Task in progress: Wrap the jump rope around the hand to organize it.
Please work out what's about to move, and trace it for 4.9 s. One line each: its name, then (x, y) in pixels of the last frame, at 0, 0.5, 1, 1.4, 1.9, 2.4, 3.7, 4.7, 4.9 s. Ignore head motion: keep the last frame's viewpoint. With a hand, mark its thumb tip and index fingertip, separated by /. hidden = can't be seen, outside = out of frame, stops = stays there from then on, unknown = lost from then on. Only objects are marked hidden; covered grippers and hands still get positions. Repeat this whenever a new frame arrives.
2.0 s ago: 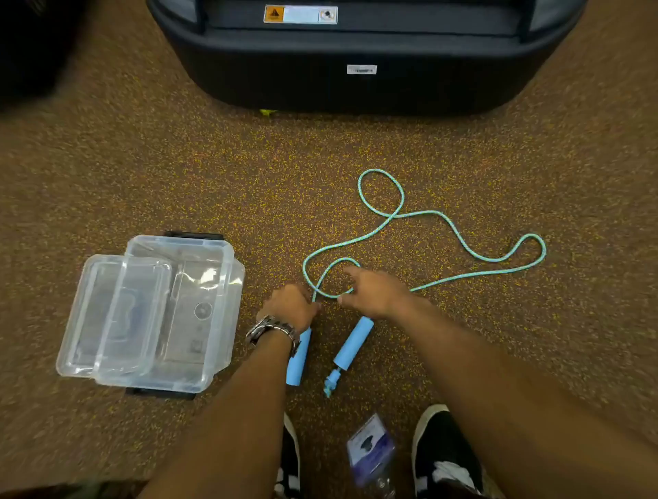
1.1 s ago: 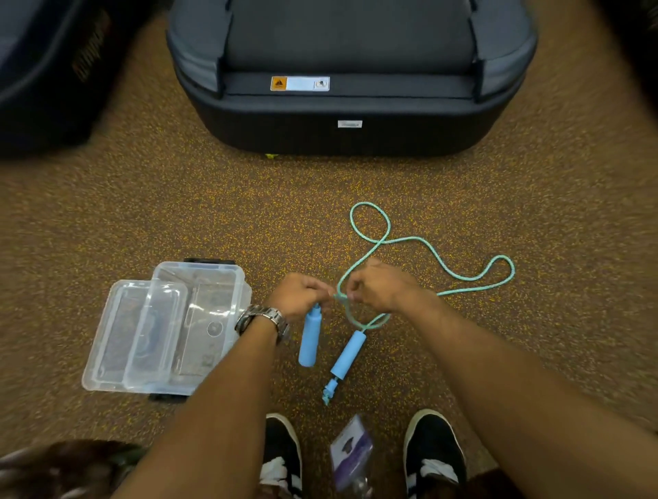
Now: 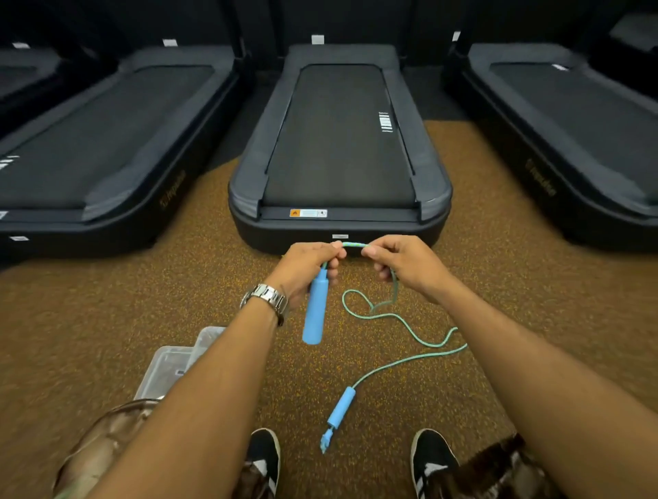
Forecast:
green jump rope with blue handles: (365, 312) (363, 310) (354, 315) (362, 327) (347, 307) (344, 300) (324, 295) (349, 319) (351, 311)
left hand: (343, 246)/(347, 258) (286, 224)/(295, 233) (344, 256)/(355, 271) (364, 276)/(376, 294) (331, 255)/(357, 262) (333, 252)/(345, 269) (312, 248)/(330, 239) (363, 276)/(384, 286) (364, 279)/(385, 286)
right hand: (365, 250)/(364, 256) (381, 298)/(379, 309) (352, 283)/(348, 292) (361, 274)/(370, 276) (397, 285)/(394, 301) (364, 291)/(364, 308) (337, 329)/(340, 337) (366, 267)/(374, 269) (368, 262)/(370, 269)

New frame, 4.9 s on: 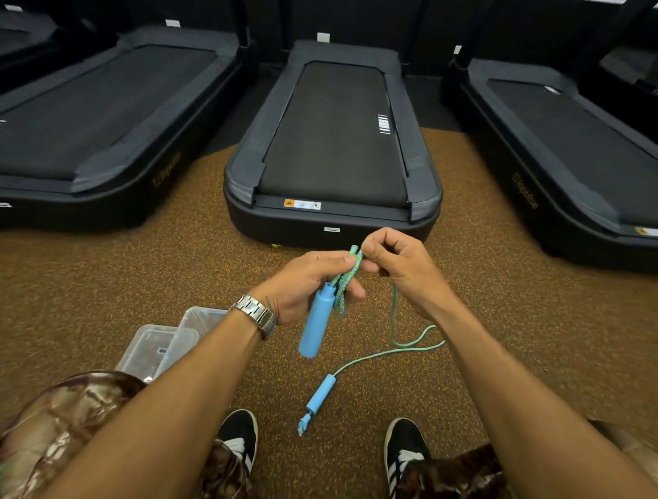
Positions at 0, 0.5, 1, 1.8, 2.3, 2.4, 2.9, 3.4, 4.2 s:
green jump rope with blue handles: (340, 293) (308, 259) (333, 290) (344, 288) (347, 286) (350, 286) (352, 292) (343, 272) (337, 294)
left hand: (356, 260)/(375, 269) (297, 207)/(315, 207) (343, 260)/(359, 261) (346, 249)/(372, 242) (351, 249)/(375, 239) (355, 252)/(379, 243) (358, 238)/(381, 263) (338, 214)/(344, 238) (355, 255)/(362, 278)
right hand: (360, 245)/(362, 251) (351, 331)/(360, 332) (343, 264)/(345, 269) (359, 273)/(347, 282) (361, 257)/(336, 270) (359, 253)/(342, 269) (364, 250)/(344, 260) (360, 273)/(350, 291) (350, 274)/(353, 274)

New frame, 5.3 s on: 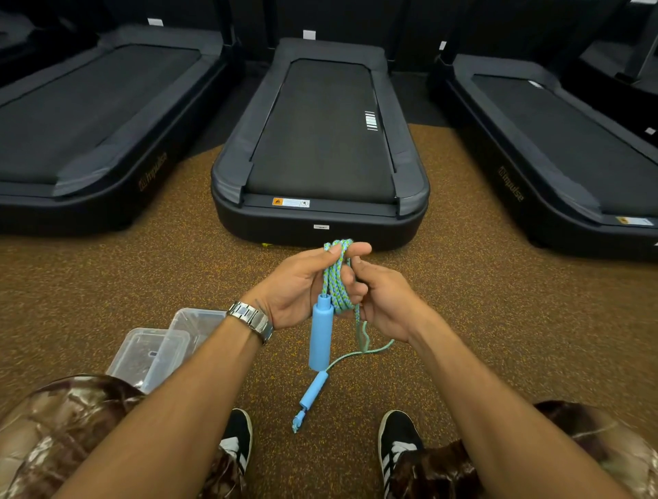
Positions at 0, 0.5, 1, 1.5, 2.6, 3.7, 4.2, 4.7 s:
green jump rope with blue handles: (335, 291) (335, 282) (334, 283) (312, 263) (306, 269) (331, 295) (330, 297) (321, 272)
left hand: (345, 252)/(369, 254) (341, 244)/(362, 245) (340, 243)/(359, 245) (302, 222)/(315, 225) (307, 236)/(320, 234) (342, 268)/(356, 270) (343, 270)/(366, 270) (322, 239)/(344, 233)
right hand: (348, 255)/(341, 278) (338, 269)/(328, 270) (341, 265)/(327, 275) (349, 283)/(342, 297) (334, 298)/(339, 318) (352, 255)/(355, 256) (361, 250)/(351, 258) (350, 275)/(337, 287)

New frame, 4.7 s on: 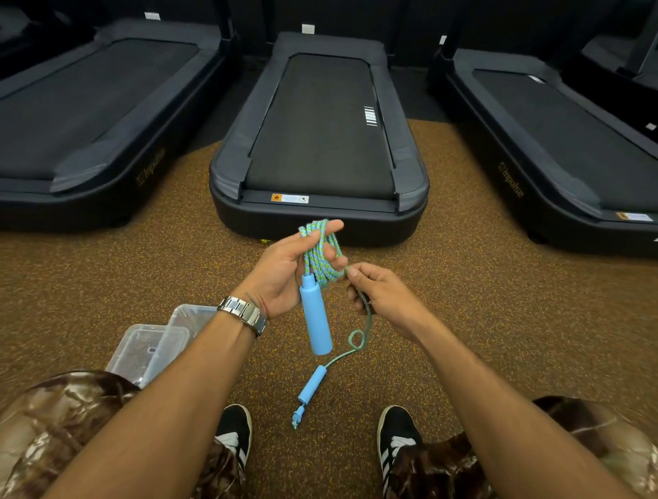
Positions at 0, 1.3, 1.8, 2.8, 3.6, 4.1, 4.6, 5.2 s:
green jump rope with blue handles: (320, 268) (319, 280) (294, 272) (326, 284) (333, 294) (332, 294) (338, 277) (337, 275)
left hand: (321, 234)/(343, 228) (333, 255)/(346, 253) (297, 243)/(304, 241) (343, 261)/(359, 266) (346, 268)/(357, 280) (344, 280)/(345, 293) (350, 252)/(360, 251) (351, 249)/(363, 259)
right hand: (349, 271)/(336, 282) (337, 259)/(340, 274) (335, 279)/(334, 292) (354, 236)/(354, 245) (350, 243)/(332, 276) (341, 267)/(331, 273) (352, 247)/(342, 256) (353, 247)/(344, 248)

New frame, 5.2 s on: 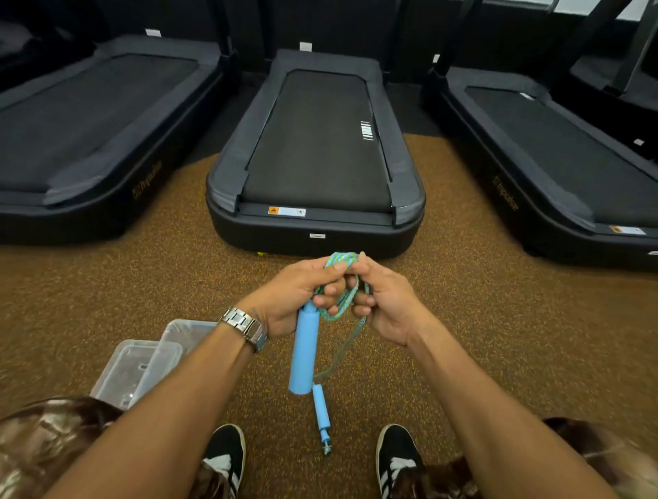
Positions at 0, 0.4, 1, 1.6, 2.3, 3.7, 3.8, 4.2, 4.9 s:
green jump rope with blue handles: (334, 293) (325, 281) (307, 273) (321, 297) (332, 308) (326, 272) (327, 274) (326, 274) (332, 277)
left hand: (348, 266)/(361, 277) (340, 256)/(353, 254) (316, 248)/(326, 237) (340, 280)/(353, 275) (345, 275)/(372, 286) (340, 244)/(351, 235) (342, 244)/(353, 237) (339, 251)/(351, 242) (341, 241)/(360, 257)
right hand: (350, 265)/(341, 265) (353, 266)/(339, 271) (320, 301)/(311, 315) (328, 286)/(332, 297) (356, 262)/(348, 274) (330, 301)/(323, 306) (332, 302)/(325, 303) (333, 295)/(331, 299) (338, 254)/(343, 250)

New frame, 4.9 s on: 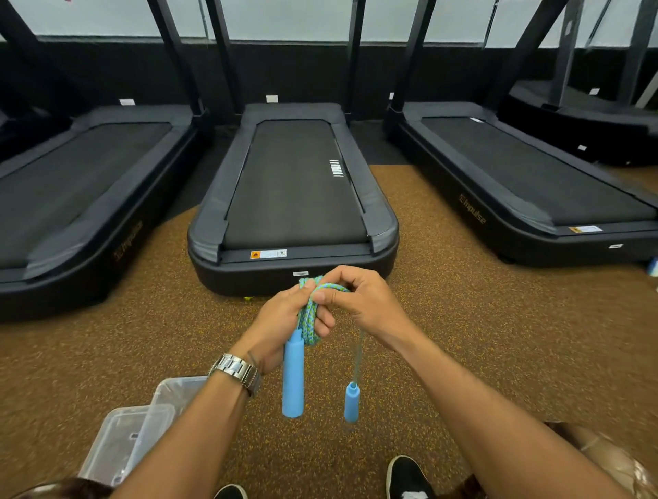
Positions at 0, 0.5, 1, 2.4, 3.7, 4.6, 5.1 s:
green jump rope with blue handles: (311, 317) (308, 321) (309, 313) (298, 313) (307, 361) (313, 338) (322, 321)
left hand: (315, 282)/(334, 294) (312, 283)/(337, 301) (303, 275)/(340, 286) (300, 284)/(322, 285) (314, 321)/(338, 353) (322, 332)/(324, 324) (318, 327)/(321, 313)
right hand: (312, 295)/(317, 291) (316, 281)/(319, 283) (329, 288)/(319, 298) (300, 337)/(301, 339) (307, 321)/(302, 328) (312, 332)/(314, 328) (327, 317)/(330, 320)

